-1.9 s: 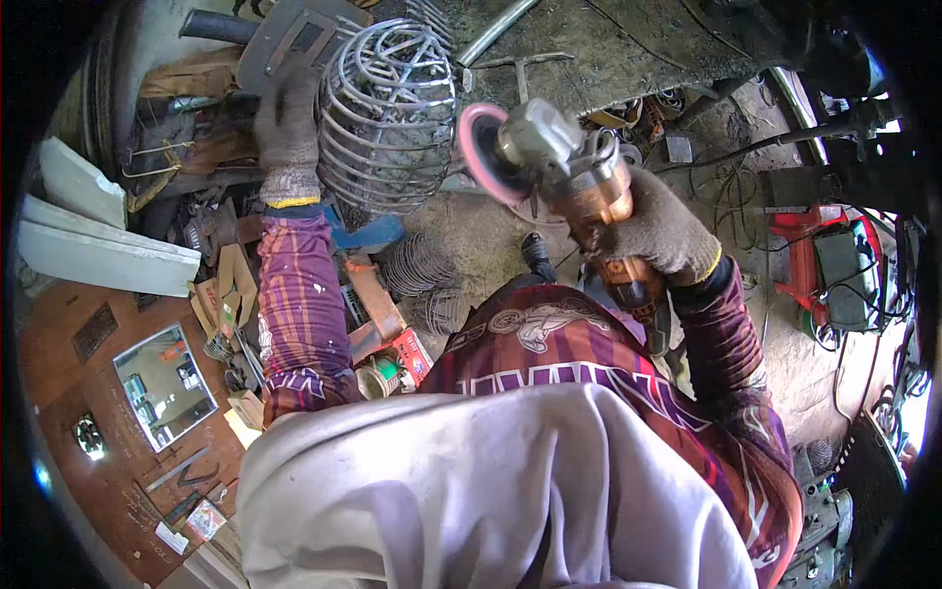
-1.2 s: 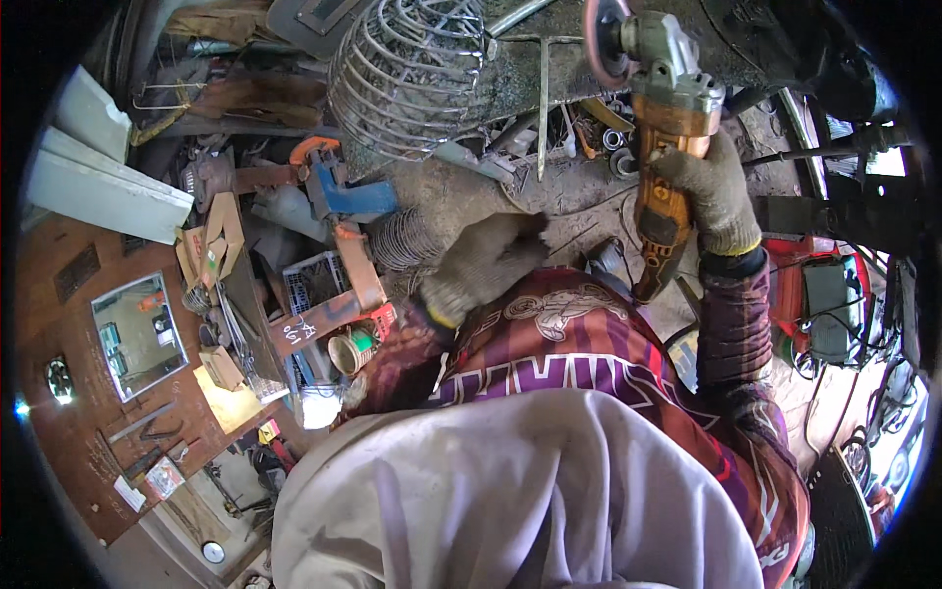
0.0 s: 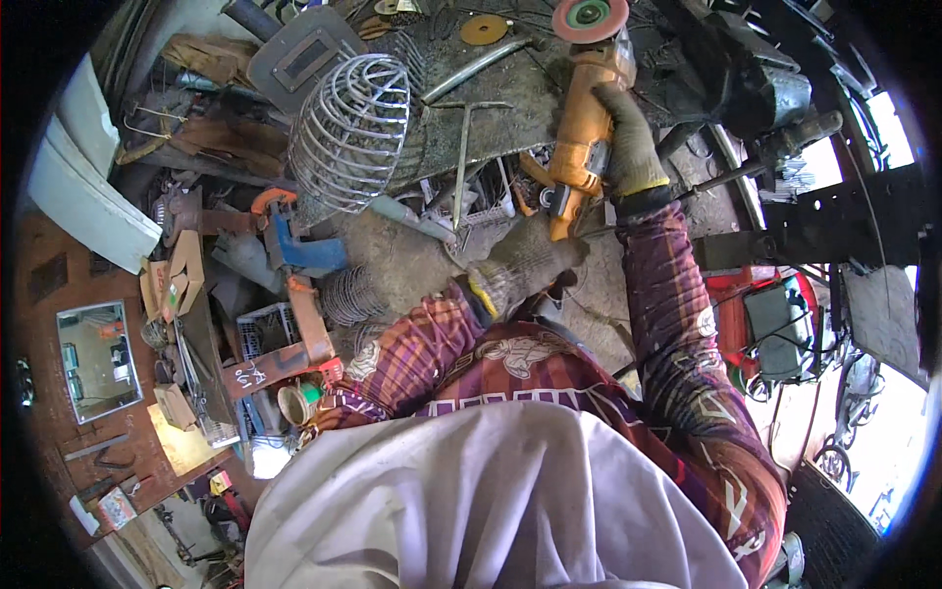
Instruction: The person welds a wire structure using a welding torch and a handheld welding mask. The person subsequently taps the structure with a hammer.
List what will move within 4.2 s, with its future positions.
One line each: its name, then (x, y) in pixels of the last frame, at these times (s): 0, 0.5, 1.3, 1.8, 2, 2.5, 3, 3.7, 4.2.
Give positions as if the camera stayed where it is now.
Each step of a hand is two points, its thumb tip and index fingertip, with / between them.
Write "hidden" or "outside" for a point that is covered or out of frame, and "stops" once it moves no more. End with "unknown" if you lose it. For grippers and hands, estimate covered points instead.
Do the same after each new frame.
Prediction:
orange angle grinder: (589, 118) (589, 93) (595, 106) (596, 101) (580, 108) stops
domed metal wire cage: (352, 133) (352, 133) (352, 133) (384, 123) (394, 123) (346, 105) (370, 104) stops
left hand: (584, 255)/(574, 247) (603, 204)/(582, 198) (448, 218)/(445, 193) (288, 128)/(317, 114) (297, 126)/(329, 119) (237, 127)/(266, 92) (272, 110)/(301, 90) (270, 117)/(296, 100) (290, 93)/(320, 81)
right hand: (604, 88)/(582, 89) (563, 104)/(592, 114) (572, 104)/(609, 100) (587, 121)/(639, 107) (593, 114)/(657, 107) (544, 210)/(586, 172) (501, 244)/(525, 204) (476, 248)/(492, 219) (477, 248)/(492, 219)

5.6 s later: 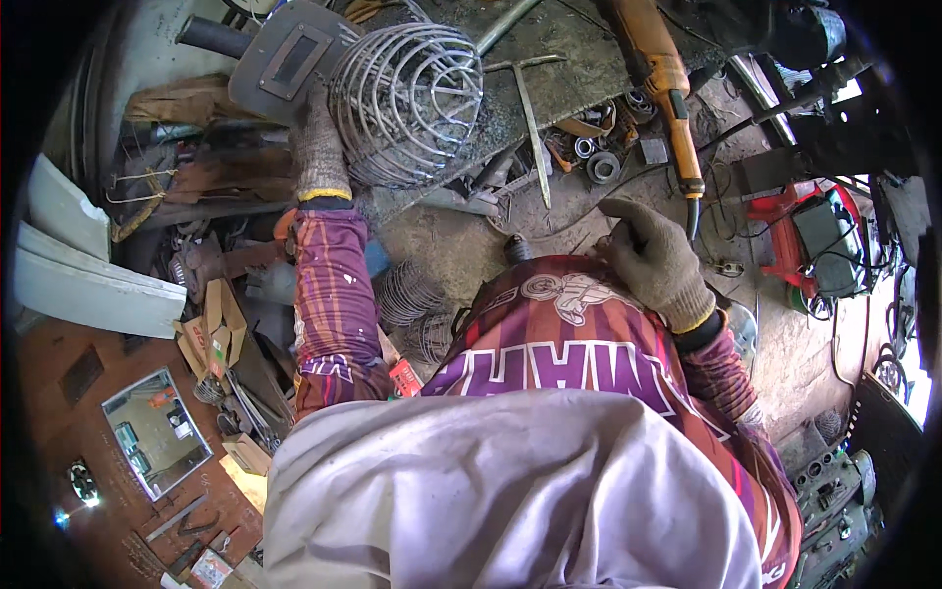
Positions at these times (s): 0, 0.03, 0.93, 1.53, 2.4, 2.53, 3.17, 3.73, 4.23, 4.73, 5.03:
domed metal wire cage: (406, 105) (406, 104) (423, 107) (416, 114) (419, 111) (415, 111) (418, 112) (427, 106) (428, 101) (426, 91) (426, 91)
T-shaped metal chipping hammer: (527, 112) (527, 112) (597, 154) (547, 172) (557, 172) (539, 172) (557, 179) (579, 106) (561, 99) (571, 101) (571, 101)
left hand: (319, 84)/(317, 99) (318, 84)/(317, 100) (328, 82)/(325, 93) (315, 82)/(324, 93) (328, 86)/(311, 98) (326, 88)/(312, 97) (326, 89)/(314, 100) (331, 83)/(320, 89) (329, 87)/(329, 88) (311, 127)/(293, 132) (364, 136)/(336, 125)
right hand: (608, 244)/(612, 210) (609, 242)/(614, 209) (585, 203)/(575, 188) (548, 210)/(545, 190) (543, 208)/(548, 191) (535, 207)/(540, 191) (544, 215)/(553, 198) (567, 136)/(566, 140) (572, 145)/(592, 122) (778, 149)/(785, 141) (851, 166)/(857, 163)

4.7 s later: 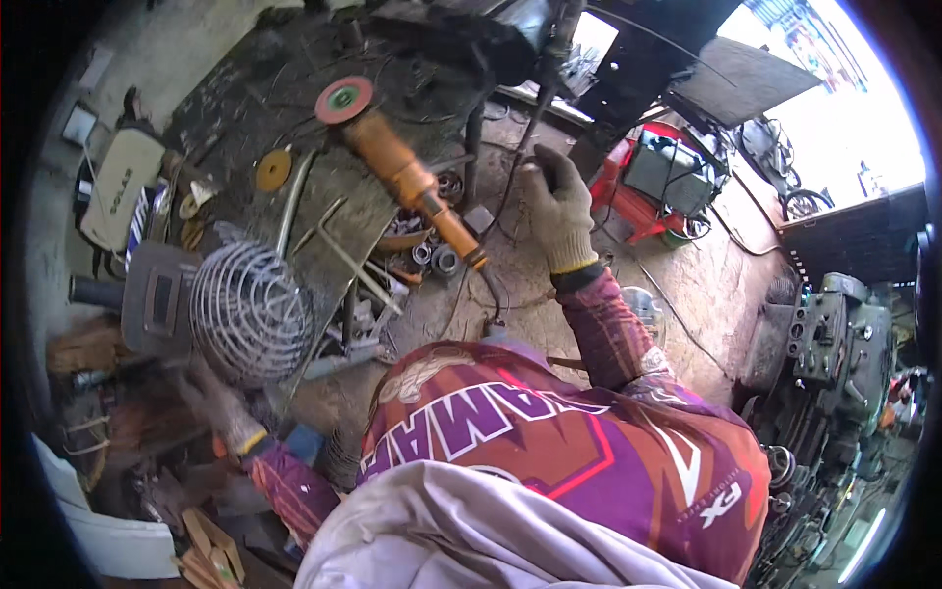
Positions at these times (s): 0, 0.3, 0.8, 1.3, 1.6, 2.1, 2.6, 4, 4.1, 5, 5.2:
gray handheld welding mask: (160, 300) (160, 300) (160, 300) (160, 300) (167, 281) (157, 330) (164, 457) (243, 400) (260, 395) (273, 390) (215, 411)
welding torch (electrode holder with rod): (559, 52) (564, 45) (568, 38) (683, 78) (642, 263) (666, 269) (571, 266) (515, 358) (514, 358) (542, 337) (531, 354)
left hand: (194, 359)/(183, 365) (232, 352)/(209, 350) (312, 448)/(298, 451) (179, 353)/(167, 360) (180, 309)/(169, 320) (163, 370)/(167, 361) (199, 503)/(183, 476) (240, 472)/(236, 437) (251, 468)/(250, 429) (268, 455)/(251, 424) (226, 479)/(221, 442)
right hand: (530, 167)/(538, 151) (630, 105)/(634, 98) (561, 81)/(555, 56) (664, 99)/(653, 88) (640, 262)/(627, 257) (653, 294)/(629, 277) (542, 308)/(546, 292) (530, 393)/(516, 355) (529, 394)/(517, 355) (552, 371)/(525, 343) (546, 391)/(528, 349)

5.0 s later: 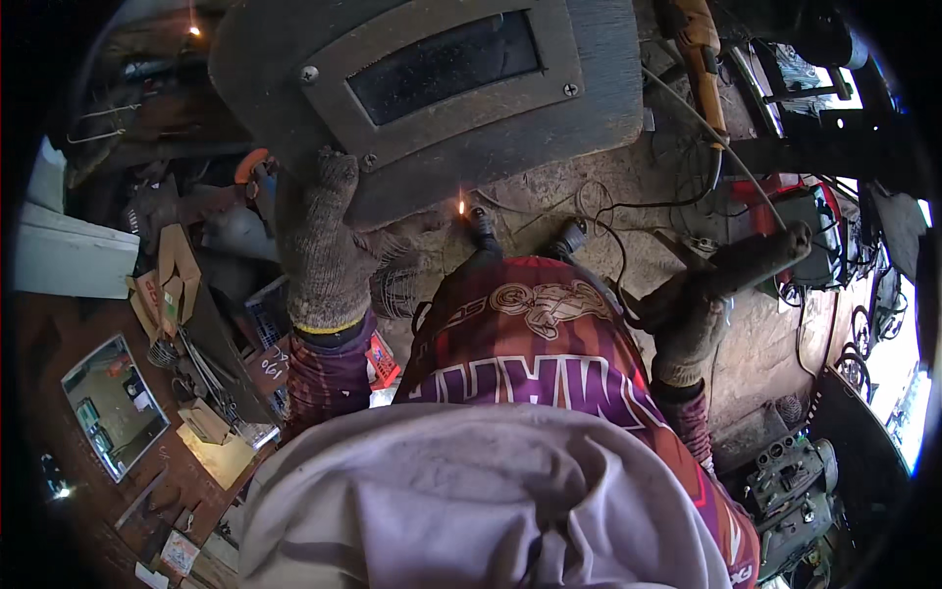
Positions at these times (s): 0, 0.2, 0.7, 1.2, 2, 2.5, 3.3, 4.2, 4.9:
gray handheld welding mask: (439, 71) (312, 57) (358, 51) (461, 71) (463, 72) (343, 61) (450, 69) (439, 56) (273, 35)
welding torch (electrode holder with rod): (755, 262) (747, 271) (733, 262) (731, 263) (729, 263) (741, 272) (729, 265) (731, 233) (720, 289)
left hand: (342, 165)/(336, 121) (244, 180)/(270, 129) (262, 172)/(275, 119) (340, 162)/(329, 132) (370, 197)/(346, 158) (247, 174)/(265, 124) (336, 163)/(328, 120) (336, 166)/(308, 121) (225, 168)/(231, 116)
right hand: (716, 299)/(684, 252) (706, 314)/(689, 259) (689, 303)/(671, 260) (690, 306)/(674, 261) (693, 305)/(673, 265) (705, 312)/(685, 263) (692, 303)/(674, 259) (713, 281)/(674, 246) (674, 315)/(675, 269)

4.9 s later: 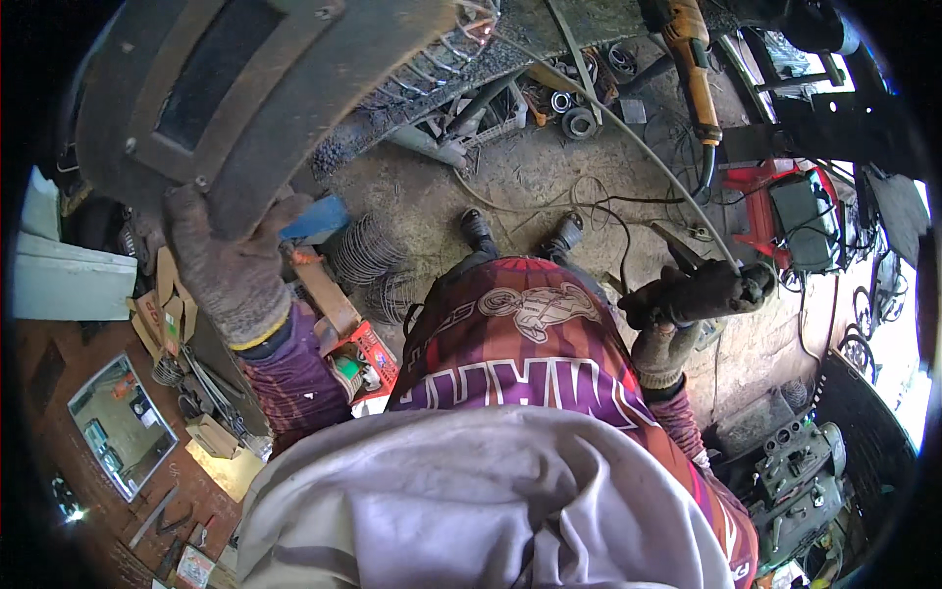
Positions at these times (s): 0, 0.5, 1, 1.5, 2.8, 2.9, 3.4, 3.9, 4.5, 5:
gray handheld welding mask: (225, 74) (301, 66) (451, 90) (441, 88) (194, 104) (214, 100) (311, 89) (432, 110) (435, 112) (428, 117)
welding torch (electrode holder with rod): (712, 292) (708, 287) (714, 290) (705, 288) (709, 287) (706, 287) (700, 283) (702, 281) (706, 280) (699, 278)
left hand: (198, 207)/(202, 152) (221, 194)/(240, 135) (347, 216)/(342, 189) (338, 202)/(336, 177) (199, 232)/(185, 181) (208, 228)/(198, 177) (233, 207)/(231, 163) (345, 222)/(334, 193) (325, 204)/(309, 151) (306, 220)/(295, 167)
right hand: (665, 322)/(666, 272) (660, 321)/(662, 275) (668, 327)/(659, 272) (669, 323)/(666, 263) (664, 329)/(654, 275) (662, 329)/(650, 275) (656, 327)/(648, 273) (659, 325)/(652, 272) (669, 301)/(646, 281) (656, 316)/(649, 266)

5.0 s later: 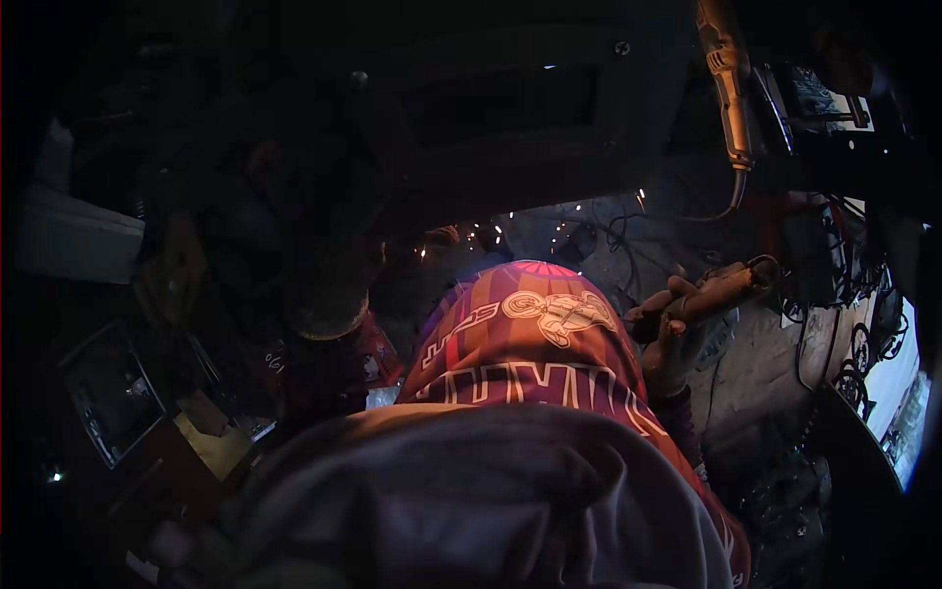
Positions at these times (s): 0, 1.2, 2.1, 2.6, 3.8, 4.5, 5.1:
gray handheld welding mask: (497, 103) (320, 53) (443, 52) (524, 86) (300, 20) (493, 66) (282, 12)
welding torch (electrode holder with rod): (721, 292) (715, 298) (714, 283) (715, 282) (739, 262) (734, 264) (728, 286)
left hand: (358, 187)/(349, 132) (238, 184)/(261, 125) (300, 146)/(298, 105) (403, 189)/(410, 151) (222, 161)/(204, 115) (347, 157)/(341, 93) (208, 149)/(224, 99)
right hand: (681, 324)/(674, 277) (671, 330)/(672, 282) (670, 314)/(667, 270) (670, 315)/(669, 269) (705, 298)/(689, 258) (696, 298)/(685, 256) (698, 317)/(688, 271)

